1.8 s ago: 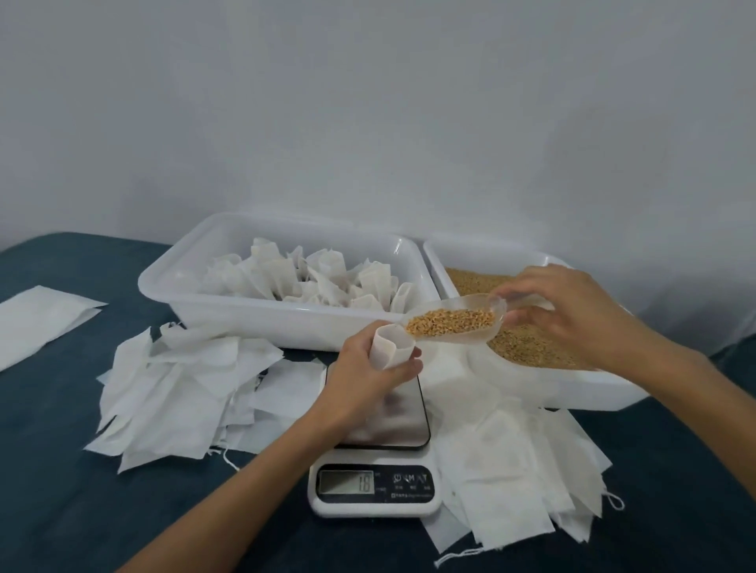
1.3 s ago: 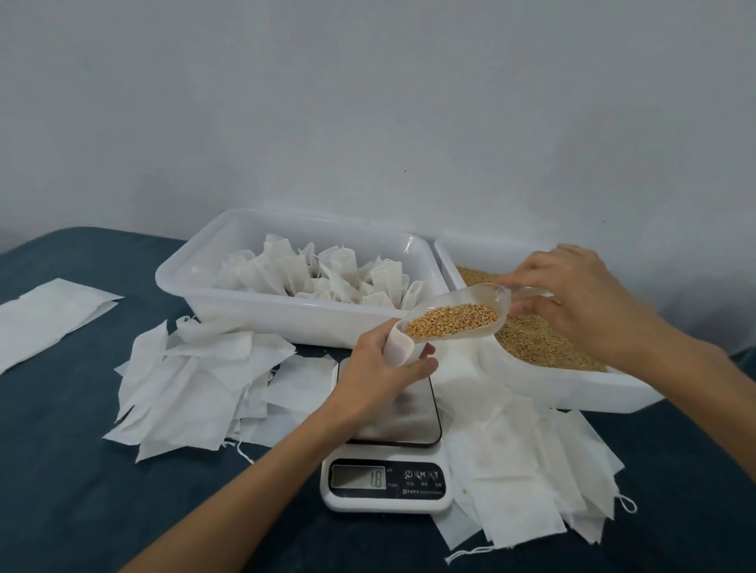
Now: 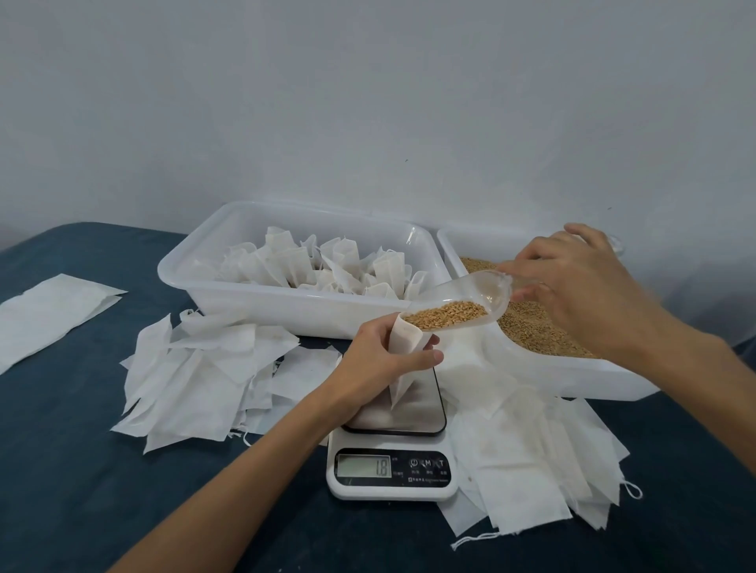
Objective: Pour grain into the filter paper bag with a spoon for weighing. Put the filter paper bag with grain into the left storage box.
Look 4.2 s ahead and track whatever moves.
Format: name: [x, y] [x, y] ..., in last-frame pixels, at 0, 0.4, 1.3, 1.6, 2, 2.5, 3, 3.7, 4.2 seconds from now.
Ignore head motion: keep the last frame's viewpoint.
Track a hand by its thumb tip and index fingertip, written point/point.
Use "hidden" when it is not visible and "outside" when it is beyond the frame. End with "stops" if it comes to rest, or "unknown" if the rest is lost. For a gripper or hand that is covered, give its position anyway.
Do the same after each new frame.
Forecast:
clear plastic scoop: [465, 301] [464, 301] [463, 301] [463, 298] [463, 298] [482, 302] [532, 335] [553, 333] [553, 333]
white filter paper bag: [406, 352] [405, 351] [404, 350] [403, 349] [403, 349] [404, 348] [361, 287] hidden hidden
left hand: [439, 354]/[436, 329] [440, 352]/[437, 324] [437, 350]/[434, 326] [436, 350]/[432, 326] [435, 349]/[430, 325] [427, 341]/[427, 324] [362, 259]/[382, 260] [359, 238]/[361, 228] [495, 390]/[491, 394]
right hand: [520, 289]/[500, 274] [521, 288]/[500, 274] [521, 289]/[501, 274] [516, 284]/[497, 268] [518, 285]/[499, 271] [510, 321]/[507, 312] [565, 350]/[572, 347] [534, 280]/[523, 271] [524, 284]/[515, 273]

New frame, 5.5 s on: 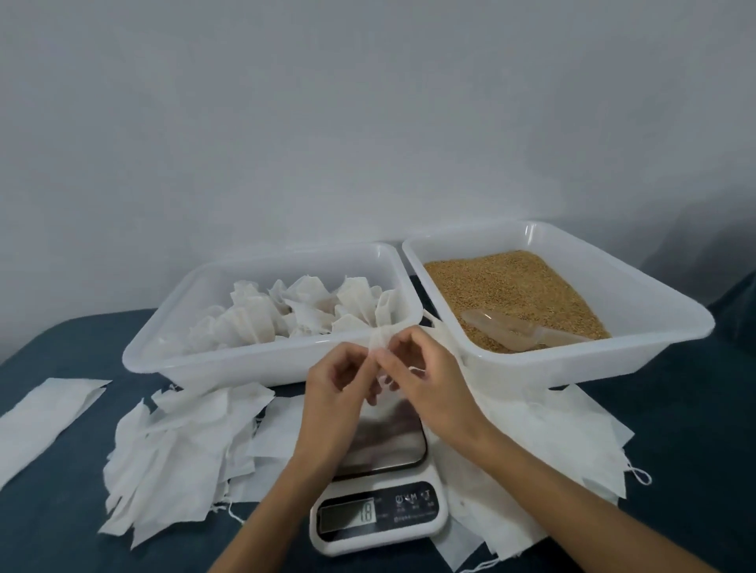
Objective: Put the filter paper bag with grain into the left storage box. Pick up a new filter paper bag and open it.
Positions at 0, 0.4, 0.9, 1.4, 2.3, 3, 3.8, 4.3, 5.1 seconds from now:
clear plastic scoop: [510, 331] [510, 331] [510, 331] [510, 331] [510, 331] [510, 331] [510, 331] [503, 324] [500, 297]
white filter paper bag: [380, 352] [378, 376] [391, 345] [380, 347] [380, 346] [395, 356] [385, 380] [368, 371] [362, 367]
left hand: [376, 352]/[382, 370] [369, 356]/[369, 382] [375, 354]/[376, 358] [377, 365]/[370, 358] [364, 364]/[363, 337] [364, 361]/[367, 346] [416, 384]/[407, 371] [401, 374]/[392, 368] [396, 371]/[386, 363]
right hand: [375, 350]/[386, 355] [393, 362]/[377, 360] [391, 335]/[389, 338] [399, 336]/[404, 335] [397, 331]/[408, 362] [423, 308]/[420, 349] [366, 295]/[391, 353] [540, 339]/[556, 335] [533, 303]/[543, 302]

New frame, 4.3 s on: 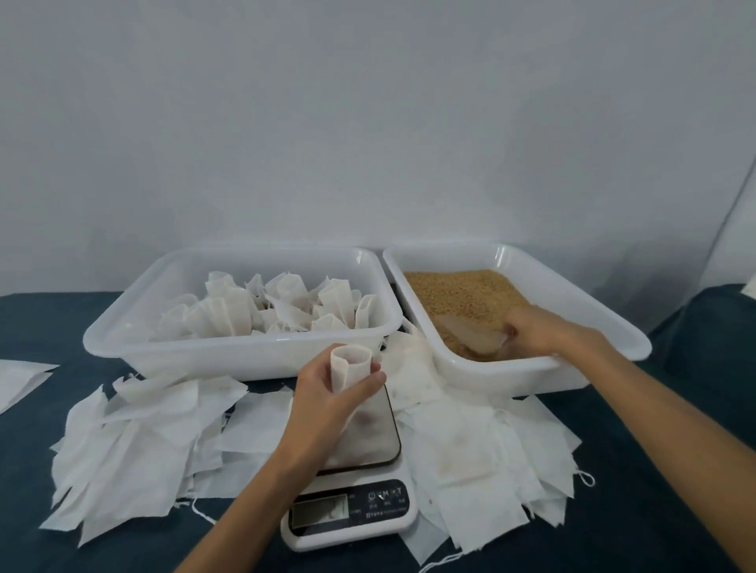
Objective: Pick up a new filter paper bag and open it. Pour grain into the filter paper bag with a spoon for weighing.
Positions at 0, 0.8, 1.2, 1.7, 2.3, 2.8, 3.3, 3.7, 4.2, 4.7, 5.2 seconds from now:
clear plastic scoop: [475, 336] [474, 310] [484, 308] [401, 336] [402, 328] stops
left hand: [382, 374]/[374, 368] [378, 371]/[370, 363] [379, 374]/[374, 365] [375, 373]/[368, 361] stops
right hand: [505, 352]/[520, 350] [502, 319]/[511, 318] [507, 324]/[521, 325] [438, 339]/[428, 327] [437, 318]/[422, 296] [440, 310]/[423, 290] [442, 309]/[424, 287] [441, 308]/[425, 288] [444, 307]/[422, 292] [445, 306]/[426, 291] [446, 313]/[428, 296]

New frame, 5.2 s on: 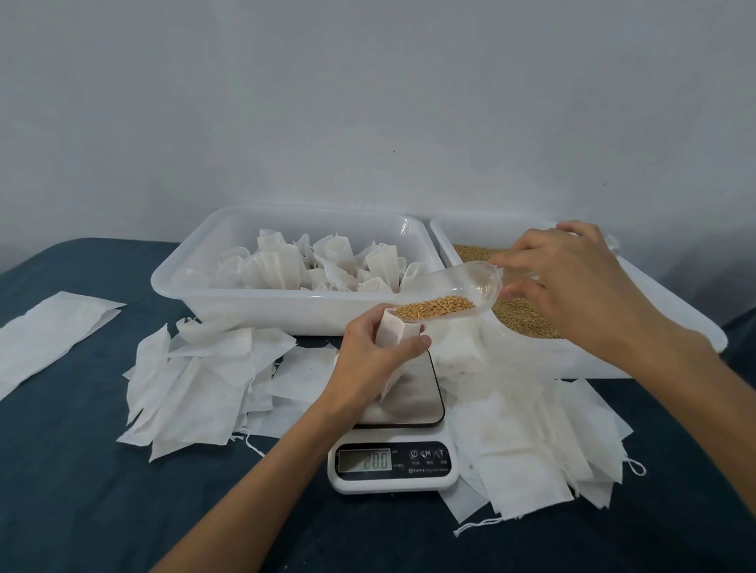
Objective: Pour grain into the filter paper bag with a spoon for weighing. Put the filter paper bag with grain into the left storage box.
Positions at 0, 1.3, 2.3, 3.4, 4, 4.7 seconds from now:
clear plastic scoop: [454, 294] [456, 295] [514, 318] [525, 319] stops
left hand: [428, 337]/[419, 321] [428, 334]/[416, 313] [423, 338]/[416, 318] [310, 251]/[310, 238] [416, 328]/[428, 330] [418, 302]/[433, 292]
right hand: [505, 283]/[487, 264] [505, 288]/[488, 270] [538, 328]/[552, 326] [459, 331]/[458, 332] [502, 310]/[489, 300] [498, 308]/[483, 302]

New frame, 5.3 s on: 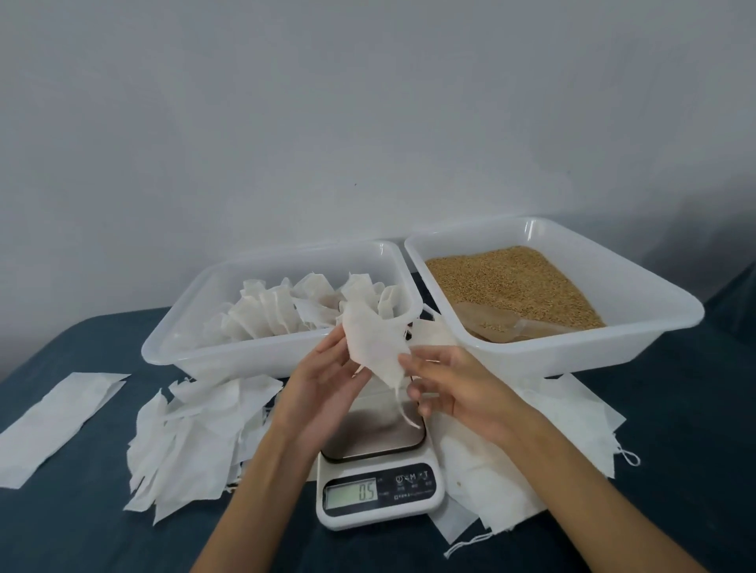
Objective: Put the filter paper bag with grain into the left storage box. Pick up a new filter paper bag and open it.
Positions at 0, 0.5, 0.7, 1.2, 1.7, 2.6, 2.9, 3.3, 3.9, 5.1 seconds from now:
white filter paper bag: [377, 341] [397, 384] [408, 377] [402, 352] [396, 372] [391, 364] [393, 367] [397, 347] [393, 341] [387, 363]
left hand: [351, 340]/[367, 315] [392, 366]/[388, 367] [405, 368]/[396, 374] [409, 364]/[402, 370] [401, 364]/[405, 371] [396, 362]/[400, 369] [387, 356]/[391, 369] [384, 368]/[391, 373] [373, 344]/[379, 339] [354, 343]/[357, 330]
right hand: [398, 360]/[388, 362] [402, 354]/[408, 361] [404, 351]/[413, 358] [407, 356]/[407, 345] [401, 355]/[406, 355] [400, 352]/[408, 351] [408, 362]/[389, 358] [411, 338]/[409, 343] [421, 333]/[428, 340] [410, 342]/[437, 376]

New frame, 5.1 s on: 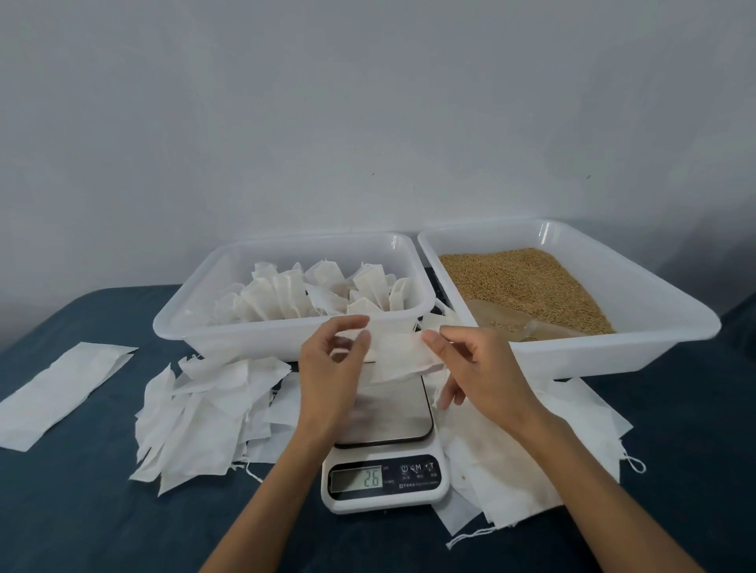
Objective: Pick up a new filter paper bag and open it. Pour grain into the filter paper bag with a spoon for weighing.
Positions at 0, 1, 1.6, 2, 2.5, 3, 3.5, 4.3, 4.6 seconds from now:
clear plastic scoop: [510, 321] [511, 319] [548, 303] [502, 311] [496, 288] [474, 268] [448, 310] [439, 308] [438, 307]
white filter paper bag: [399, 353] [406, 339] [388, 345] [386, 343] [379, 341] [380, 341] [390, 346] stops
left hand: [367, 331]/[371, 318] [436, 340]/[430, 327] [418, 346]/[412, 334] [419, 345]/[411, 334] [415, 341]/[406, 327] [412, 340]/[407, 327] [417, 349]/[410, 343] stops
right hand: [425, 333]/[449, 369] [532, 332]/[544, 315] [590, 292]/[597, 279] [517, 316]/[536, 315] [519, 298]/[531, 304] [495, 285]/[505, 286] [490, 312]/[468, 289] [481, 290]/[455, 276] [480, 287]/[461, 279]

